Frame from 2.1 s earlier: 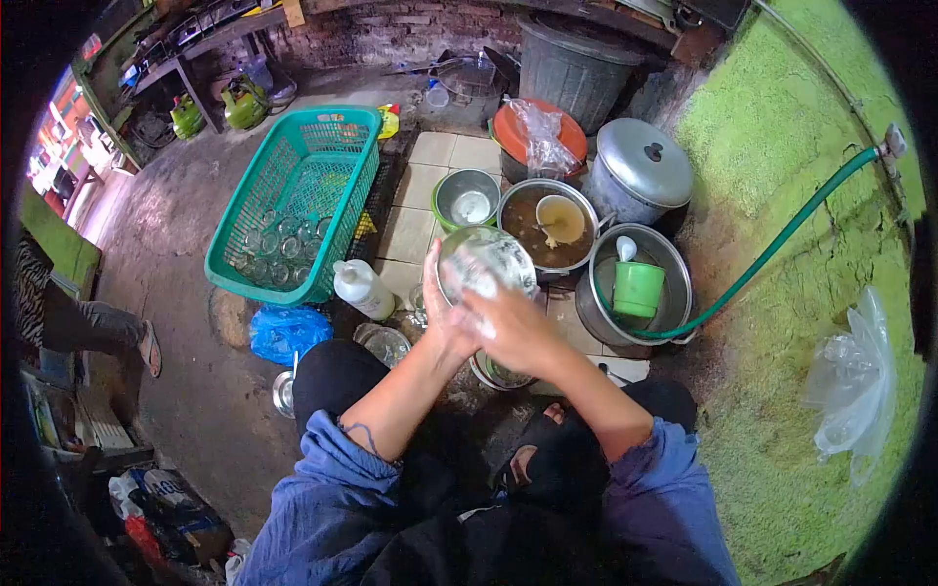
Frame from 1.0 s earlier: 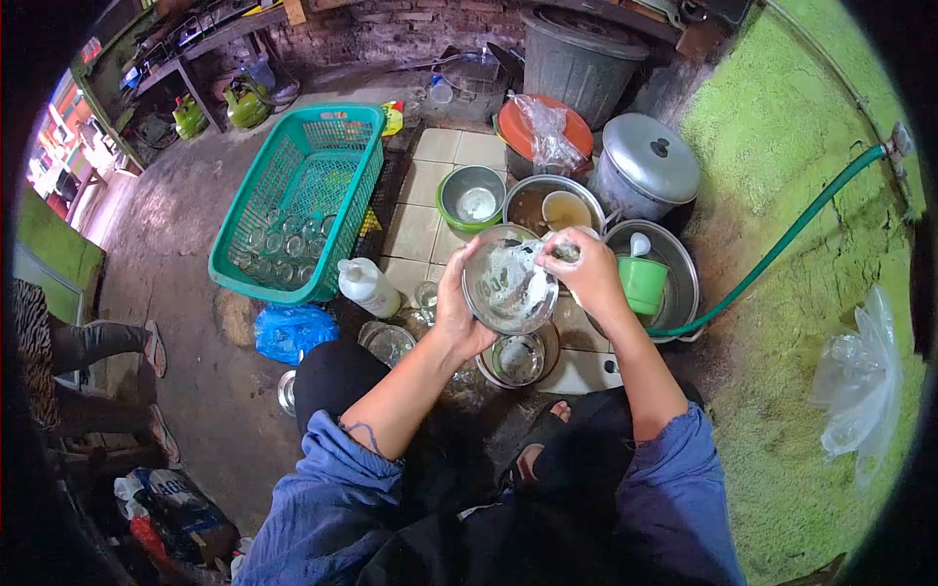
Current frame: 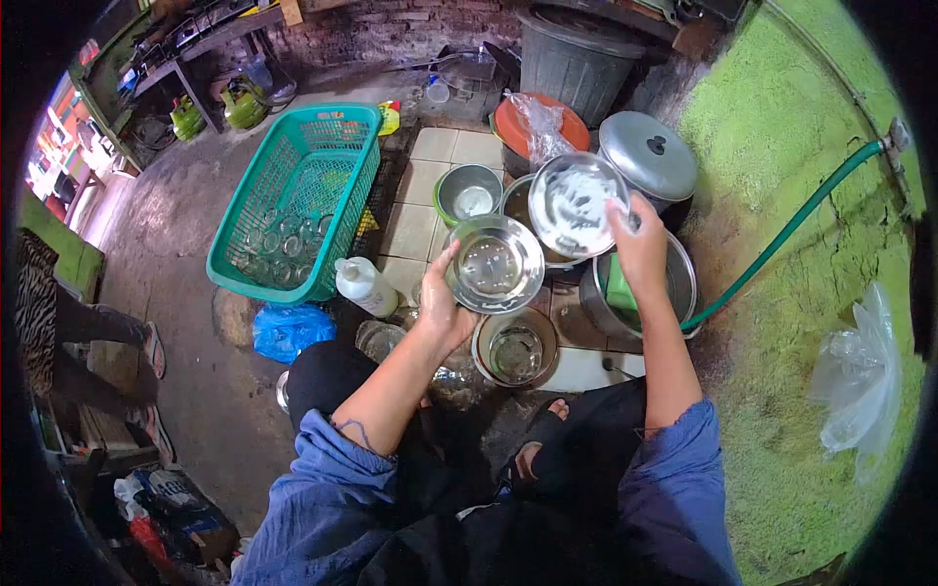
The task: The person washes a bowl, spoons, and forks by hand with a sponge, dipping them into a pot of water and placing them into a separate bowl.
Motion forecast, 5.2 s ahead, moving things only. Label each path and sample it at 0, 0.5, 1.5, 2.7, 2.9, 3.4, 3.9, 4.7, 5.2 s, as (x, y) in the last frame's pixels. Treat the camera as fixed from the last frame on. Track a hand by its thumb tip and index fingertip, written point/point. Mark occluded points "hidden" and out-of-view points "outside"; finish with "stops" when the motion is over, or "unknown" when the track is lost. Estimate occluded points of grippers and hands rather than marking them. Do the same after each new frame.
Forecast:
steel bowl: (577, 205) (529, 232) hidden hidden hidden hidden hidden hidden hidden
steel bowl: (494, 265) (466, 242) (526, 274) (512, 262) (505, 254) (489, 254) (537, 269) (553, 238) (531, 276)
soapy green sponge: (629, 220) (575, 226) (513, 249) (525, 222) (532, 226) (509, 269) (600, 221) (570, 235) (581, 268)
left hand: (455, 241)/(486, 235) (450, 232)/(451, 201) (473, 248)/(500, 248) (468, 238)/(483, 228) (459, 238)/(473, 226) (452, 224)/(462, 221) (487, 244)/(512, 236) (513, 258)/(525, 242) (512, 305)/(532, 285)
right hand: (610, 204)/(617, 207) (555, 235)/(560, 220) (508, 271)/(509, 227) (526, 252)/(508, 226) (516, 260)/(503, 225) (507, 293)/(490, 268) (574, 214)/(582, 204) (551, 225)/(562, 205) (578, 252)/(584, 235)

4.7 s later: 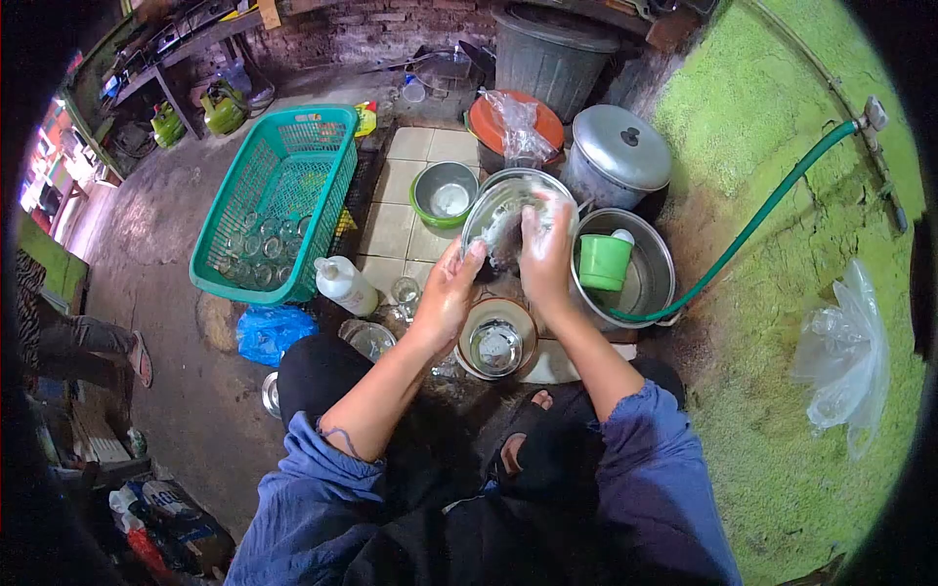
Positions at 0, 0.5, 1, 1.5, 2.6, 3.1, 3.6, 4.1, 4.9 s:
steel bowl: (513, 217) (494, 261) (497, 346) (502, 338) stops
soapy green sponge: (539, 223) (553, 255) (611, 216) (622, 207) (606, 206) (604, 207) (601, 208) (593, 206) (600, 212)
green bowl with steel insert: (444, 195) (444, 195) (444, 195) (444, 195) (444, 195) (444, 195) (444, 195) (447, 200) (458, 219)
bunch of spoons and forks: hidden hidden hidden hidden hidden (533, 237) (506, 200) (445, 228) hidden
left hand: (483, 245)/(495, 230) (487, 295)/(506, 275) (485, 381)/(500, 367) (511, 334)/(516, 318) (532, 245)/(528, 238) (522, 241)/(523, 234) (498, 201)/(499, 195) (468, 227)/(449, 233) (509, 236)/(504, 237)
right hand: (520, 213)/(531, 194) (549, 240)/(556, 224) (613, 205)/(618, 187) (629, 196)/(627, 176) (611, 197)/(611, 187) unknown

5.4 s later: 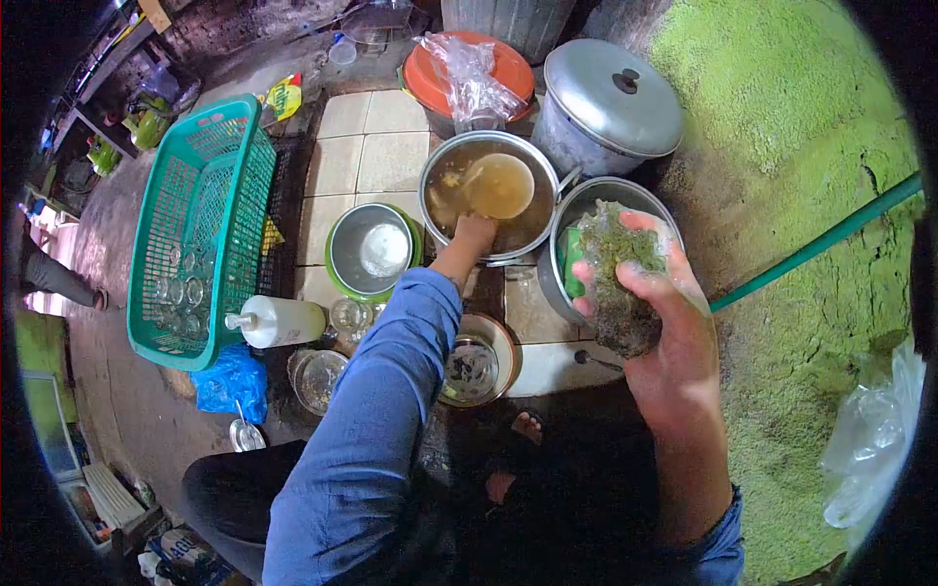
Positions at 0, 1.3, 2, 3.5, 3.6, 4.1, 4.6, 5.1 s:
steel bowl: (469, 368) (469, 368) (469, 368) (469, 368) (469, 368) (491, 373) (529, 374) (529, 374)
soapy green sponge: (621, 278) (654, 294) (629, 294) hidden hidden hidden hidden hidden
beige brown-rimmed bowl: (472, 360) (472, 360) (472, 360) (472, 360) (472, 360) (492, 364) (528, 364) (528, 364)
bunch of spoons and forks: hidden (495, 159) (475, 156) (387, 344) (399, 349) (425, 352) (459, 316) (502, 268)
single metal spoon: (594, 360) (594, 360) (594, 360) (585, 360) (580, 367) (553, 357) (592, 365) (586, 369)
left hand: (490, 229)/(492, 223) (502, 172)/(504, 182) (486, 159)/(492, 157) (397, 350)/(406, 354) (413, 355)/(405, 371) (437, 350)/(452, 359) (465, 325)/(459, 303) (489, 279)/(500, 266)
right hand: (635, 266)/(622, 218) (668, 286)/(659, 233) (629, 278)/(623, 224) (592, 359)/(597, 355) (589, 363)/(593, 361) (547, 366)/(549, 364) (584, 372)/(584, 370) (577, 377)/(576, 382)

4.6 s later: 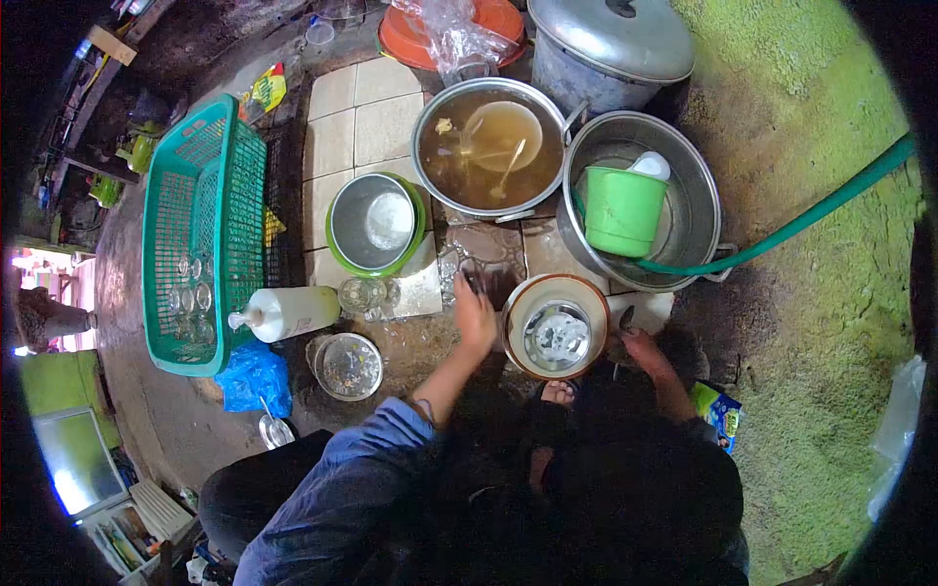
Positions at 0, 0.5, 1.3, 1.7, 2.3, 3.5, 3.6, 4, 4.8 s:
soapy green sponge: hidden hidden hidden (620, 323) (426, 404) (409, 322) (417, 315) (416, 323) (432, 319)
open metal pot of murky water: (490, 146) (490, 147) (474, 193) (460, 215) (347, 377) stops
bunch of spoons and forks: (472, 281) (512, 224) (454, 274) (443, 280) (313, 390) (350, 356) (359, 355) (386, 323) (372, 349)
single metal spoon: (626, 322) (619, 328) (622, 308) (606, 289) (299, 482) hidden hidden hidden hidden
left hand: (480, 291)/(470, 267) (499, 238)/(509, 221) (446, 280)/(455, 265) (436, 301)/(442, 273) (327, 399)/(414, 376) (383, 359)/(401, 399) (399, 364)/(419, 399) (410, 347)/(411, 333) (409, 368)/(436, 376)
right hand: (617, 331)/(618, 328) (610, 338)/(609, 343) (616, 325)/(618, 328) (606, 289)/(594, 291) (358, 361)/(368, 326) (382, 334)/(381, 282) (398, 341)/(386, 312) (392, 316)/(382, 293) (387, 337)/(411, 330)

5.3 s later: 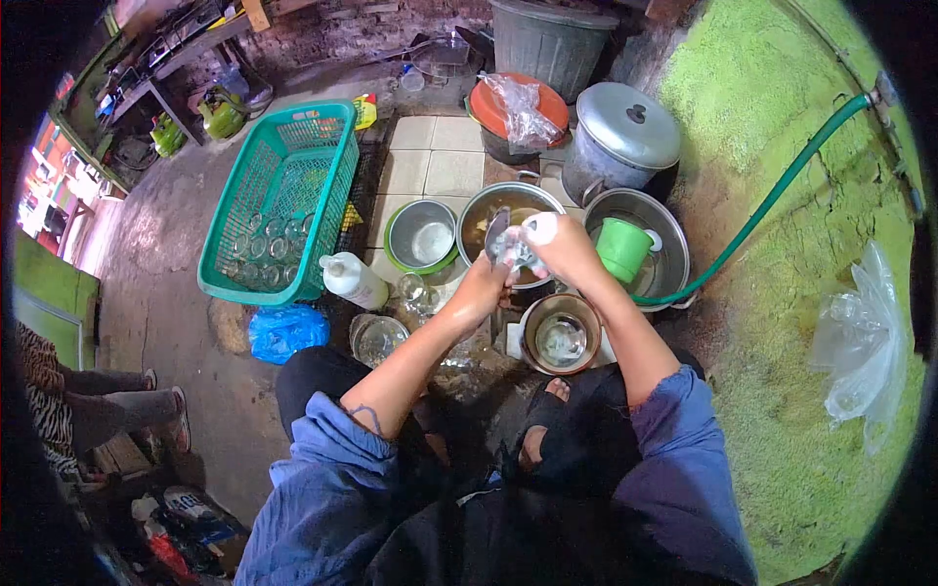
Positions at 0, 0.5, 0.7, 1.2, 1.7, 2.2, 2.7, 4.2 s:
soapy green sponge: (533, 234) (528, 237) (531, 226) (567, 213) (550, 252) (539, 233) (573, 192) (560, 240)
bunch of spoons and forks: (501, 246) (487, 241) (488, 240) (529, 268) (528, 290) (511, 274) (525, 262) (489, 239)
left hand: (515, 257)/(516, 268) (507, 261)/(503, 258) (506, 256)/(503, 255) (523, 266)/(514, 290) (522, 263)/(514, 305) (528, 282)/(521, 287) (526, 279)/(532, 277) (493, 253)/(517, 260)
right hand: (515, 239)/(520, 245) (515, 250)/(523, 220) (527, 234)/(526, 213) (544, 226)/(536, 215) (532, 275)/(530, 264) (532, 253)/(523, 218) (562, 202)/(554, 180) (537, 250)/(546, 252)

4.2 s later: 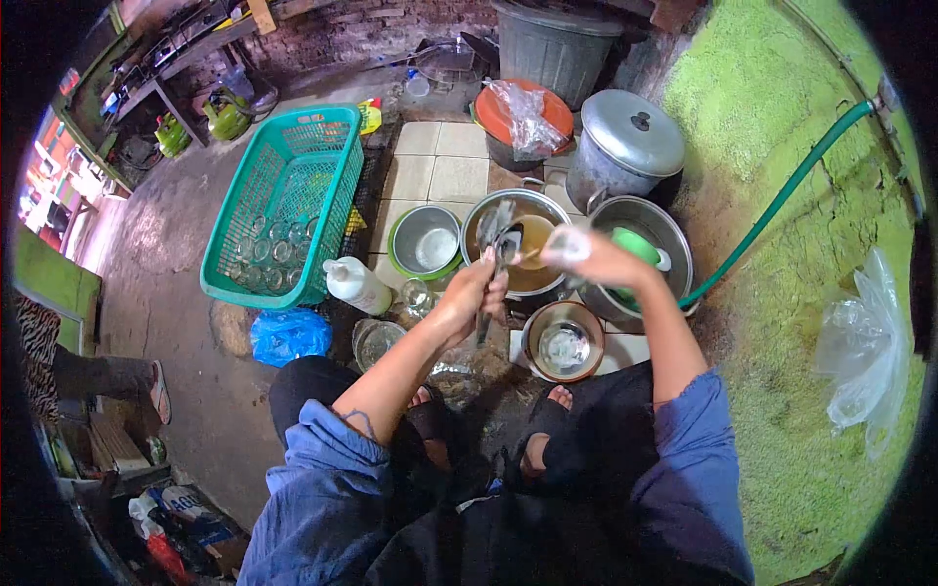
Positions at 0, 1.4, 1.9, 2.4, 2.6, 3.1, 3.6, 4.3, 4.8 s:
soapy green sponge: (566, 248) (492, 328) (580, 259) (581, 258) (580, 262) (582, 272) (581, 261) (546, 229) (497, 296)
bunch of spoons and forks: (495, 246) (434, 263) (425, 254) stops
small bunch of metal cutlery: hidden hidden hidden hidden (499, 262) (493, 254) (514, 227) (487, 251) (462, 240)
left hand: (499, 260)/(522, 267) (436, 257)/(444, 257) (424, 271)/(417, 275) (504, 248)/(493, 247) (501, 268)/(494, 258) (502, 272)/(507, 252) (512, 240)/(512, 231) (492, 251)/(499, 253) (469, 228)/(485, 226)
right hand: (542, 258)/(551, 259) (491, 326)/(507, 337) (572, 256)/(587, 264) (577, 260)/(587, 261) (577, 263)/(588, 262) (581, 271)/(588, 271) (578, 262)/(584, 262) (532, 229)/(521, 225) (484, 314)/(479, 295)

